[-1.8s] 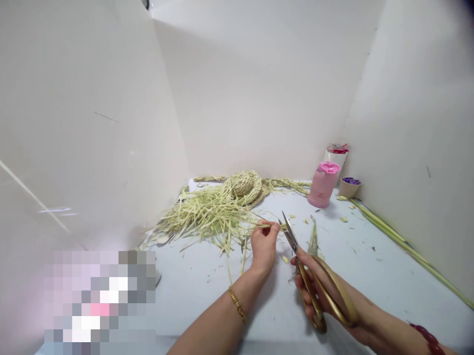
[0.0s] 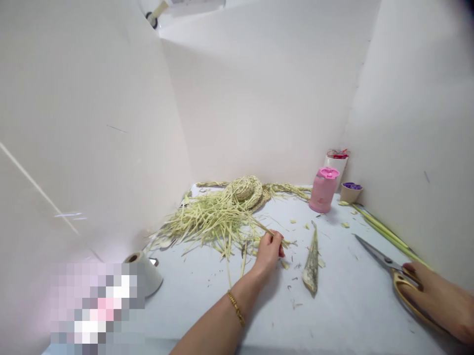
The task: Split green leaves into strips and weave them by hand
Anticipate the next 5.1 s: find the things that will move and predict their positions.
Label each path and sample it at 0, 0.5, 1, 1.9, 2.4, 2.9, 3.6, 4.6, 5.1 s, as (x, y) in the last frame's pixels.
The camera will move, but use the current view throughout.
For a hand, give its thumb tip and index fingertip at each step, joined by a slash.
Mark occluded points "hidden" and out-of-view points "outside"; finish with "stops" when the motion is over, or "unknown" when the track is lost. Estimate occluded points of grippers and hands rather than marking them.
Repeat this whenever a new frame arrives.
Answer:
large gold-handled scissors: (363, 278) (405, 278) stops
thin green leaf strip: (270, 233) (283, 236) (289, 237) (301, 241) (273, 262) (283, 241) (285, 247) (301, 250) (290, 243)
left hand: (282, 231)/(281, 240) (298, 247)/(296, 256) (299, 253)/(298, 260) (283, 232)/(279, 229) (281, 227)/(281, 229) (286, 233)/(286, 239) (292, 235)/(286, 238) (298, 246)/(303, 251) (297, 239)/(284, 235)

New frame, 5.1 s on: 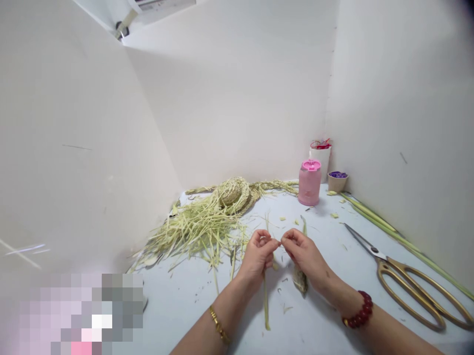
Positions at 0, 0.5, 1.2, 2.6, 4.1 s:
left hand: (281, 242)/(269, 238) (280, 246)/(279, 244) (280, 242)/(275, 247) stops
right hand: (281, 240)/(286, 245) (283, 238)/(285, 244) (282, 243)/(275, 241) (278, 243)/(282, 250) (284, 245)/(284, 246)

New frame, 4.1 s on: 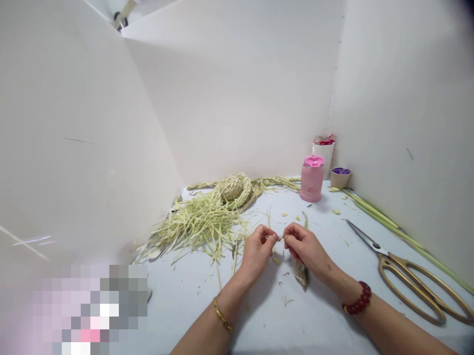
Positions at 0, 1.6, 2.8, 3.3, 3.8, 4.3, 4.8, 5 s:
thin green leaf strip: (279, 239) (240, 240) hidden hidden hidden hidden hidden hidden
thin green leaf strip: (269, 218) (269, 218) (284, 226) (284, 236) (276, 257) (275, 235) (280, 242) (278, 240)
left hand: (276, 236)/(275, 240) (235, 215)/(236, 216) (277, 241)/(279, 247) (275, 231)/(276, 234) (274, 231)/(271, 234) (271, 236)/(271, 232) (280, 240)/(279, 244) (280, 239)/(277, 240)
right hand: (286, 240)/(286, 240) (303, 220)/(302, 222) (293, 222)/(286, 220) (281, 239)/(286, 248) (276, 247)/(281, 254) (286, 240)/(286, 247) (285, 235)/(284, 240) (282, 239)/(282, 247)

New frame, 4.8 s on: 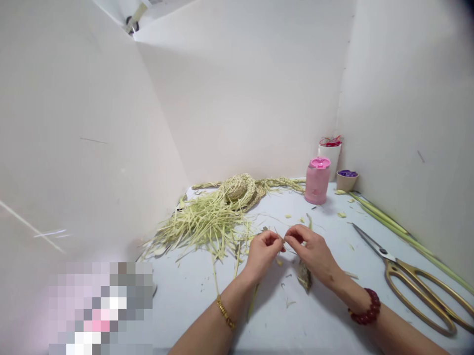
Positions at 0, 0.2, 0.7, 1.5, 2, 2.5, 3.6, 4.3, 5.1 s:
right hand: (288, 237)/(287, 241) (285, 240)/(286, 248) (289, 236)/(295, 248) (286, 239)/(292, 244) (287, 238)/(290, 242) (288, 237)/(287, 242) (288, 238)/(287, 243) (284, 240)/(286, 246) (286, 242)/(289, 249)

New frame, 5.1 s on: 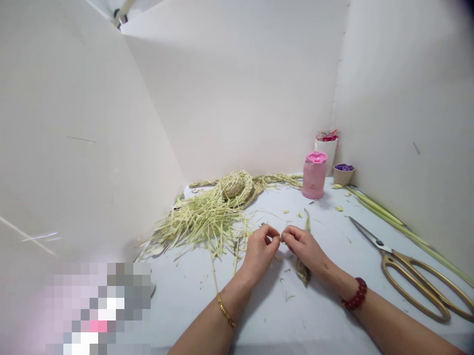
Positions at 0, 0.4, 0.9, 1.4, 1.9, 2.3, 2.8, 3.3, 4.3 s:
thin green leaf strip: (281, 239) (280, 238) (275, 242) (268, 241) (288, 242) (285, 280) (279, 267) (278, 272) hidden
left hand: (277, 239)/(280, 240) (277, 239)/(280, 241) (275, 232)/(273, 237) (272, 228)/(269, 230) (292, 255)/(287, 260) (290, 286)/(286, 284) (291, 257)/(293, 258) (278, 237)/(278, 238) (292, 247)/(292, 253)
right hand: (284, 237)/(287, 245) (283, 238)/(283, 242) (287, 242)/(288, 246) (286, 237)/(285, 238) (302, 219)/(298, 215) (304, 220)/(303, 221) (308, 226)/(305, 225) (313, 225)/(309, 224) (306, 232)/(301, 222)

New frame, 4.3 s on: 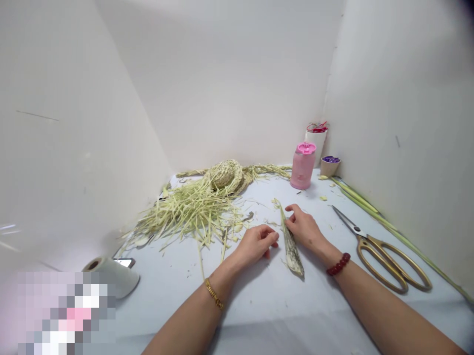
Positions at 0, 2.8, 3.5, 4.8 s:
large gold-handled scissors: (372, 246) (368, 256) (302, 232) hidden
broad tapered leaf husk: (291, 249) (266, 217) (247, 210) (270, 230)
left hand: (278, 235)/(277, 241) (258, 212)/(256, 214) (243, 206)/(241, 209) (256, 215)/(254, 214)
right hand: (291, 221)/(288, 212) (368, 259)/(362, 241) (292, 228)/(292, 232) unknown

